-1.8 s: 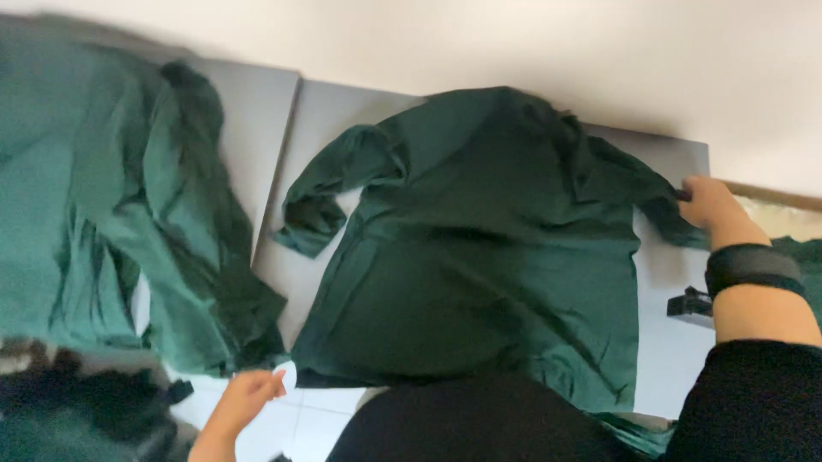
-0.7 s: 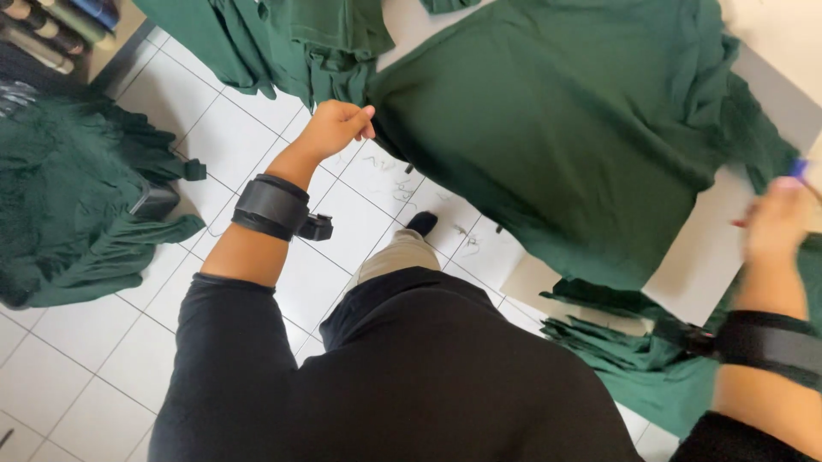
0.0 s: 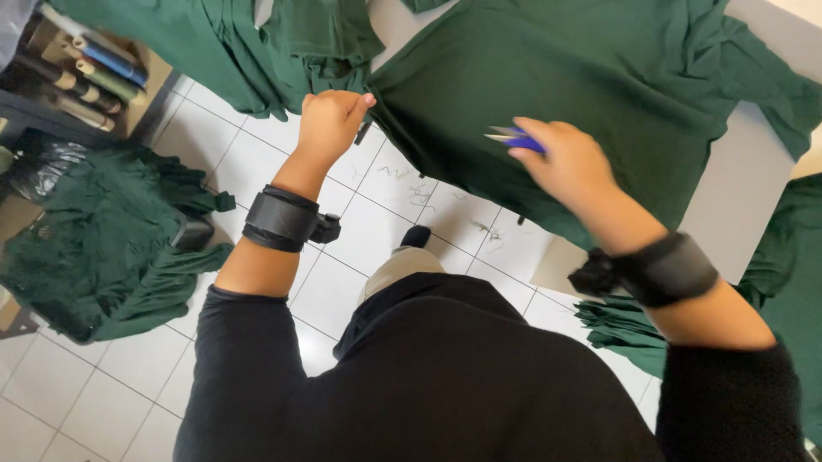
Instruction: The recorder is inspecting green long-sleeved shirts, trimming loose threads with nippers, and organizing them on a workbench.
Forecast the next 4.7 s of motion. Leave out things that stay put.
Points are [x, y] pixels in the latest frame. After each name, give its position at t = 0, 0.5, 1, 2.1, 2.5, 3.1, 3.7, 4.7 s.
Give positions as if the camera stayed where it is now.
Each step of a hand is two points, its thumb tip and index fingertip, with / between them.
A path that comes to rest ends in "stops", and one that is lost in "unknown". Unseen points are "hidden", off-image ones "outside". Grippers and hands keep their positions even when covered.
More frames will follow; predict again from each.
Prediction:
green long-sleeved shirt: [578, 90] [573, 87] [577, 86] [627, 66] [597, 109] [572, 126] [568, 115] [556, 108]
blue thread nippers: [518, 139] [396, 115] [384, 111] [702, 260] outside outside outside outside
left hand: [371, 98]/[359, 116] [380, 86]/[375, 103] [379, 82]/[372, 99] [374, 174]/[372, 159] [400, 125]/[390, 120] [396, 153]/[393, 134] [404, 129]/[399, 109] [475, 192]/[494, 192]
right hand: [516, 155]/[520, 124] [396, 129]/[409, 120] [383, 123]/[397, 115] [675, 268]/[691, 254] [815, 161]/outside [798, 104]/outside [681, 197]/[687, 187] [612, 336]/[633, 310]

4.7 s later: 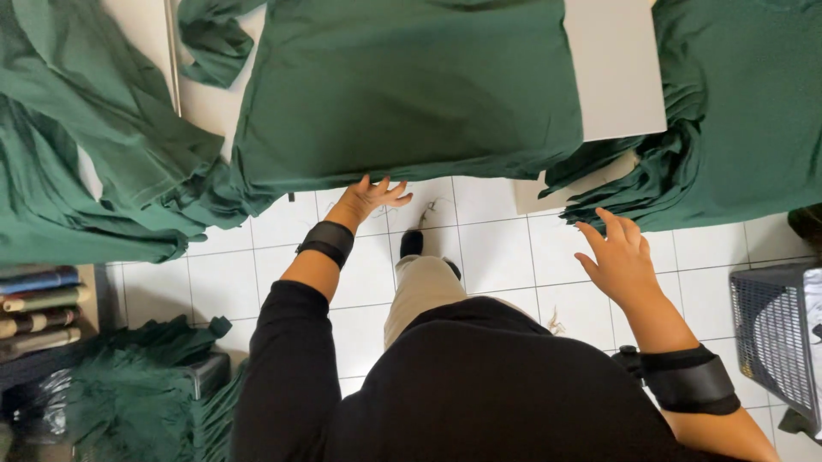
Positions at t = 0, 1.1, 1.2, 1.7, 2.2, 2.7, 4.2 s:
green long-sleeved shirt: [411, 64] [393, 96] [391, 96] [399, 78] [431, 13] [427, 18] [430, 62]
left hand: [394, 197]/[408, 189] [359, 192]/[359, 186] [355, 195]/[355, 193] [348, 190]/[354, 201] [387, 186]/[347, 149] [346, 134]/[331, 119] [405, 100]/[411, 78]
right hand: [579, 257]/[580, 224] [564, 274]/[559, 245] [560, 276]/[555, 248] [467, 251]/[464, 221] [444, 155]/[443, 154] [458, 148]/[446, 131] [473, 103]/[460, 58]

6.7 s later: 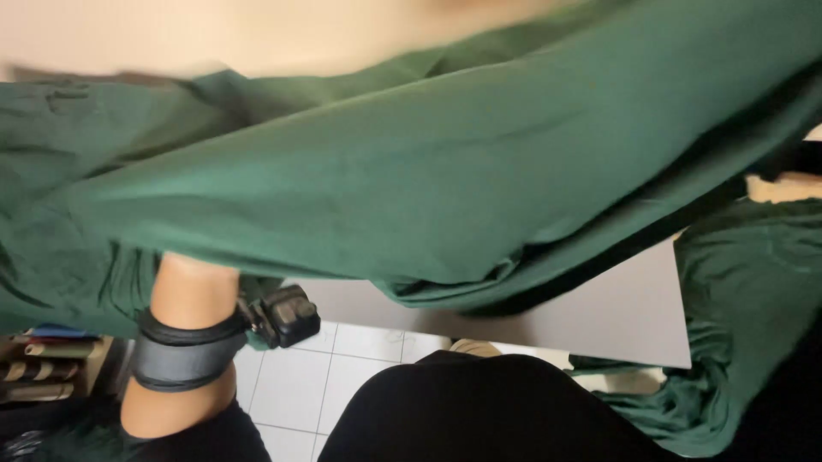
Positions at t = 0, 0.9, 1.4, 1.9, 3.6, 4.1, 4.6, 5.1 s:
green long-sleeved shirt: [462, 173] [467, 155] [473, 178] [442, 185] [434, 149] [482, 183] [515, 194] [555, 213]
left hand: [202, 119]/[221, 90] [318, 220]/[315, 193] [289, 225]/[294, 216] [174, 179]/[161, 158] [259, 296]/[254, 260] [404, 296]/[403, 269] [432, 315]/[427, 313] [505, 206]/[511, 192]
right hand: [742, 32]/[745, 19] [546, 256]/[563, 263] [666, 150]/[667, 141] unknown

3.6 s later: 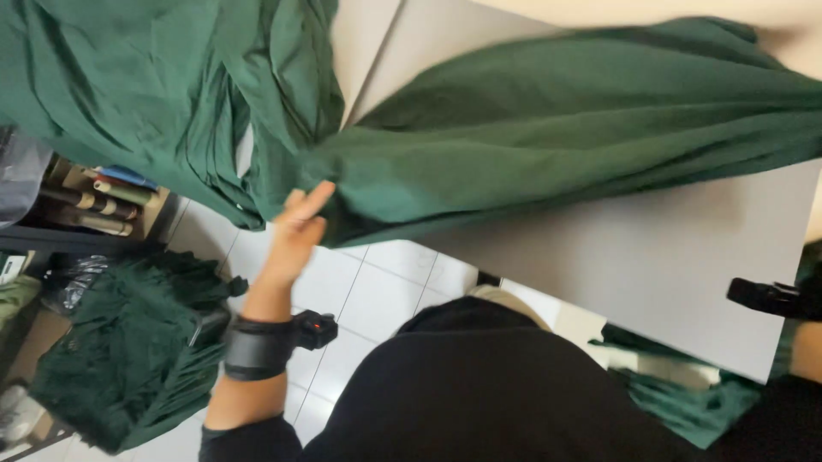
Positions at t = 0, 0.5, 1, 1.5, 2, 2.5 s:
green long-sleeved shirt: [552, 128] [591, 183] [616, 204] [649, 237] [638, 241] [638, 244]
left hand: [321, 224]/[327, 188] [459, 270]/[469, 244] [478, 296]/[473, 292] [601, 213]/[614, 200] [730, 218]/[758, 242] [713, 96]/[703, 103]

